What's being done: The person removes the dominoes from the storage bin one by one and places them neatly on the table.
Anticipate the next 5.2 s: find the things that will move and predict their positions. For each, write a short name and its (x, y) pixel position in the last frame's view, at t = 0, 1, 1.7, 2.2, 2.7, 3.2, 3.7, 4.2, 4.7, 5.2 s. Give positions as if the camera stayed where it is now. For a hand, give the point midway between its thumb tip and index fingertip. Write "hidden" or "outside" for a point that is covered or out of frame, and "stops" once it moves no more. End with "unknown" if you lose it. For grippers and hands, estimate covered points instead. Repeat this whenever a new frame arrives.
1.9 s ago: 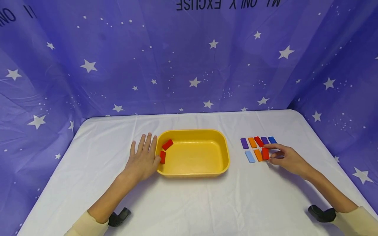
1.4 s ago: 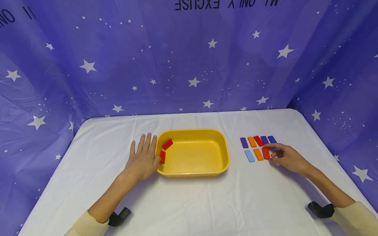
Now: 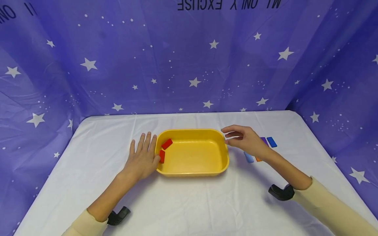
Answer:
red domino: (162, 157) (162, 157) (162, 157) (162, 156) (163, 156) (169, 152) (186, 145) (217, 137) (251, 138) (269, 144)
right hand: (223, 137) (173, 152) (164, 156) (162, 158) (162, 157) (167, 154) (185, 146) (217, 138) (250, 139) (269, 145)

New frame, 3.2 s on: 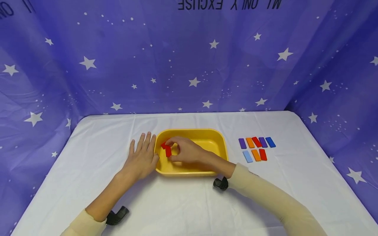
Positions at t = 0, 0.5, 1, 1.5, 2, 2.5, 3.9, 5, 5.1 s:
red domino: (168, 151) (186, 145) (217, 137) (251, 138) (268, 144) (271, 152) (270, 156) stops
right hand: (167, 153) (185, 146) (217, 138) (250, 139) (268, 145) (272, 154) (251, 146) (193, 134) (189, 133)

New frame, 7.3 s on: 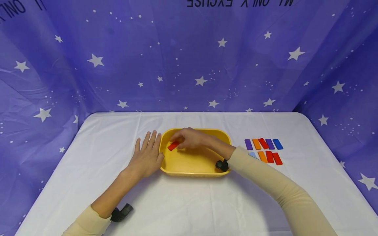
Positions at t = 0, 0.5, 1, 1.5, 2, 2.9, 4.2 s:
red domino: (173, 146) (174, 151) (176, 151) (180, 143) (209, 134) (267, 146) (287, 157)
right hand: (172, 146) (173, 150) (174, 152) (178, 145) (207, 135) (265, 148) (286, 157)

